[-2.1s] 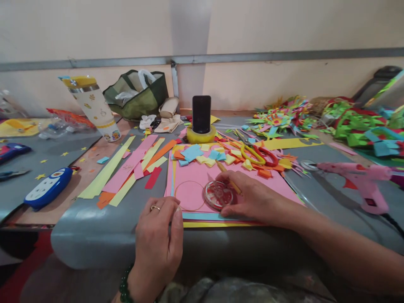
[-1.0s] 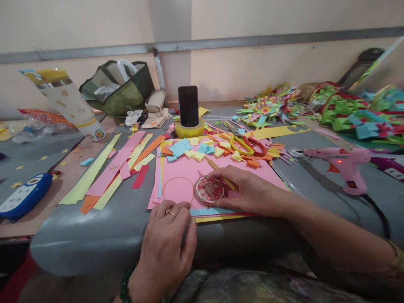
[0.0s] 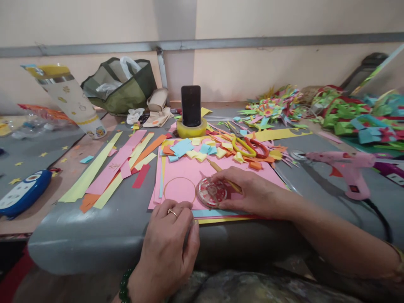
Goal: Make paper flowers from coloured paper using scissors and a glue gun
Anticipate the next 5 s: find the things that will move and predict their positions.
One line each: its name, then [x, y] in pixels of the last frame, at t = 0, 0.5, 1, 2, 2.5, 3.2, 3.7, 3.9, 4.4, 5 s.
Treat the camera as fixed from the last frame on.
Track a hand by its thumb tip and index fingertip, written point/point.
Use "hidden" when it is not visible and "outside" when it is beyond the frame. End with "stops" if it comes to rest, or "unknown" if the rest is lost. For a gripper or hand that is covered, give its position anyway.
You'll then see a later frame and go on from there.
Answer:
round clear lid with red pattern: [211, 192] [212, 190] [214, 191] [214, 191] [211, 193] [213, 195] [220, 193] [210, 198] [210, 198] [225, 194]
yellow pen: [226, 178] [249, 156] [197, 167] [258, 222] [213, 230] [255, 200] [230, 174] [225, 176] [214, 169] [235, 168]
left hand: [193, 222]/[195, 232] [220, 224]/[220, 218] [220, 221]/[220, 221] [225, 209]/[218, 217] [227, 185]/[216, 196] [222, 185]/[215, 198] [223, 192]/[214, 207] [205, 203]/[211, 204] [193, 218]/[193, 230] [197, 220]/[195, 231]
right hand: [218, 204]/[210, 183] [228, 163]/[223, 169] [192, 171]/[198, 177] [244, 216]/[237, 216] [206, 215]/[200, 215] [241, 199]/[239, 204] [216, 207]/[219, 178] [212, 206]/[211, 180] [215, 219]/[206, 188] [230, 205]/[227, 184]

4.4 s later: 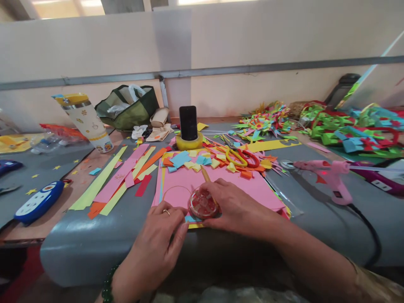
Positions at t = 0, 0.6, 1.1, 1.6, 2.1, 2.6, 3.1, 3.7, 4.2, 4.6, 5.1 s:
round clear lid with red pattern: [203, 204] [217, 199] [235, 197] stops
yellow pen: [206, 177] [224, 176] [245, 179] [246, 180] [246, 180] [250, 181] [249, 182] [250, 181] [250, 180] [252, 170] [224, 173]
left hand: [186, 220]/[187, 232] [191, 223]/[189, 233] [192, 222]/[190, 234] [193, 223]/[189, 234] [192, 225]/[189, 234] [194, 224]/[191, 232] [193, 225]/[189, 233] [220, 219]/[219, 229] [241, 225]/[238, 230] stops
right hand: [208, 222]/[200, 194] [221, 210]/[218, 191] [237, 209]/[235, 191] [239, 210]/[237, 193] [242, 209]/[237, 192] [243, 206]/[239, 194] [241, 206]/[238, 195] [244, 207]/[239, 193] [241, 208]/[239, 193] [245, 161]/[238, 174] [218, 169]/[223, 177]

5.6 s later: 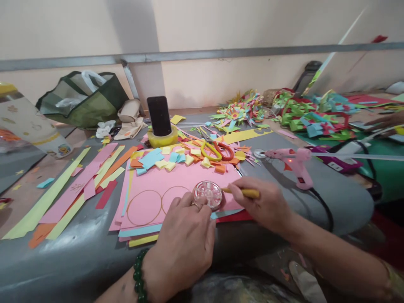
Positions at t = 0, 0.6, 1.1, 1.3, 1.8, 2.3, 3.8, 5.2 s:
yellow pen: [243, 193] [211, 231] [237, 225] [255, 189] [321, 165] [261, 185] [252, 209] [259, 186]
left hand: [212, 217]/[211, 228] [218, 191]/[207, 202] [221, 192]/[208, 203] [222, 193]/[207, 203] [218, 203]/[219, 210] [193, 196]/[192, 191] [217, 204]/[215, 232] [240, 197]/[236, 195]
right hand: [230, 186]/[228, 193] [199, 219]/[196, 216] [221, 218]/[218, 223] [245, 182]/[243, 193] [312, 156]/[289, 156] [259, 170]/[243, 178] [251, 206]/[242, 209] [255, 172]/[243, 185]

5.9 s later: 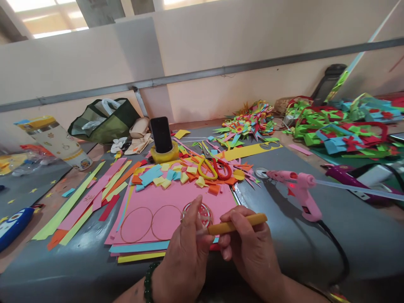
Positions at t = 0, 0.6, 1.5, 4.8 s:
yellow pen: [234, 225] [277, 223] [259, 194] [267, 204]
left hand: [207, 236]/[198, 198] [217, 243]/[204, 196] [123, 200]/[125, 199] [117, 218]/[117, 212]
right hand: [230, 210]/[224, 221] [269, 213]/[264, 215] [235, 222]/[231, 214] unknown

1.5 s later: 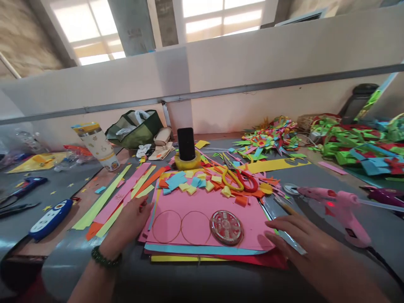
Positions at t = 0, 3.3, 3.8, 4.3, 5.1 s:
yellow pen: [292, 211] [301, 221] stops
left hand: [153, 202]/[152, 202] [149, 219]/[145, 214] [149, 219]/[145, 214] [149, 219]/[147, 215] [150, 221]/[149, 216]

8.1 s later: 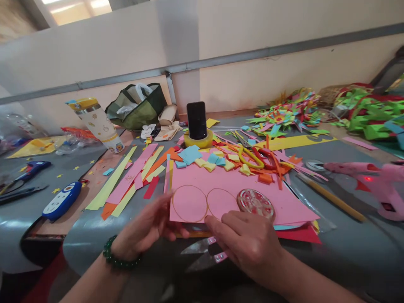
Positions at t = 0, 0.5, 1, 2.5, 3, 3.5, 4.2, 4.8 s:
pink paper sheet with traced circles: [234, 190] [234, 201] [234, 206] stops
pink thread snips with black blades: [211, 252] [236, 278] outside [251, 287] [249, 278] [245, 269] [244, 264] [242, 259]
left hand: [181, 195]/[190, 211] [195, 221]/[204, 240] [219, 243]/[226, 279] [218, 247]/[226, 275] [220, 247]/[223, 272] [221, 246]/[224, 272] [219, 247]/[226, 273] [217, 247]/[226, 273]

